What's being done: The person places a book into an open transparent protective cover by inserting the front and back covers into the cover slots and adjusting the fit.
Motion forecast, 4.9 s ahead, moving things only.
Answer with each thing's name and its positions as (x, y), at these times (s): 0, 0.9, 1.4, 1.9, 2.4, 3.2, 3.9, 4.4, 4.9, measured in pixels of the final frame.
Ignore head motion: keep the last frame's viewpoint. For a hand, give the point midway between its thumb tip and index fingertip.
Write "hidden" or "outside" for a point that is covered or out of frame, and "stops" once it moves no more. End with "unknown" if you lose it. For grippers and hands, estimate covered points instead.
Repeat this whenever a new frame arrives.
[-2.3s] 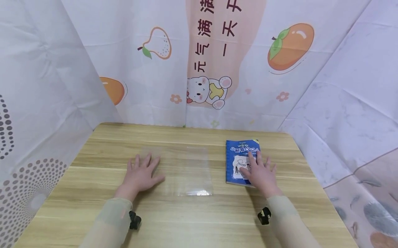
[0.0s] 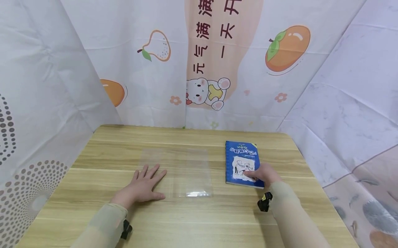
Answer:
right hand: (254, 177) (256, 178) (256, 177) (256, 173) (257, 169) (256, 174) (257, 173) stops

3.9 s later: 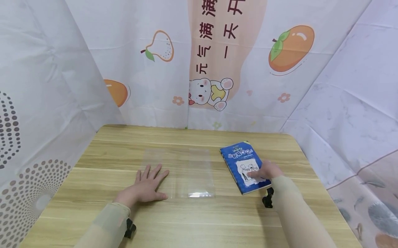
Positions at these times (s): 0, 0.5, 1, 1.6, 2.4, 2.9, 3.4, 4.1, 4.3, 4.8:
blue paperback book: (245, 167) (246, 166) (247, 166) (247, 166) (250, 167) (253, 165) (255, 162) (255, 156) (251, 155) (242, 153)
transparent plastic book cover: (178, 172) (178, 172) (178, 172) (178, 172) (178, 172) (178, 172) (178, 172) (184, 172) (187, 172) (194, 172)
right hand: (260, 174) (262, 172) (263, 172) (265, 170) (262, 172) (267, 169) (270, 164) (266, 159) (263, 158) (255, 155)

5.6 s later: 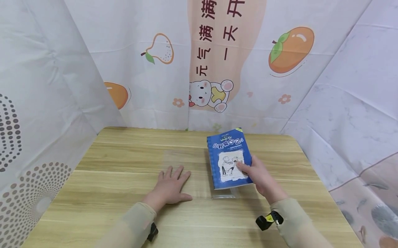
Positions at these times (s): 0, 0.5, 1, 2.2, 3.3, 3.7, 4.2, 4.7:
blue paperback book: (230, 158) (224, 162) (220, 166) (218, 173) (227, 175) (230, 176) stops
left hand: (194, 186) (196, 186) (197, 186) (198, 187) (187, 187) stops
right hand: (243, 160) (237, 164) (233, 168) (232, 177) (244, 184) (246, 185) (248, 185) (250, 186)

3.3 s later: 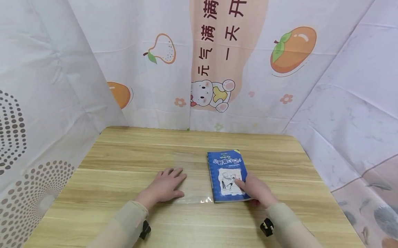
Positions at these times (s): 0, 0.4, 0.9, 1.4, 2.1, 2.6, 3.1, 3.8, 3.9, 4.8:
right hand: (246, 184) (248, 185) (249, 185) (251, 186) (251, 189) (251, 187) (248, 177) (227, 168) (223, 169) (207, 175)

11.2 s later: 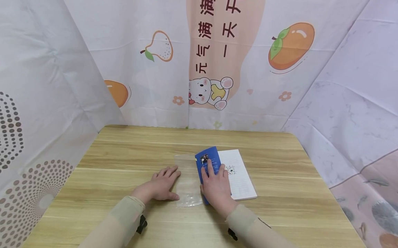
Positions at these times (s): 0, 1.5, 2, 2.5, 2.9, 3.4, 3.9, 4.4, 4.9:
right hand: (205, 178) (204, 178) (204, 178) (203, 181) (203, 184) (209, 193) (206, 193) stops

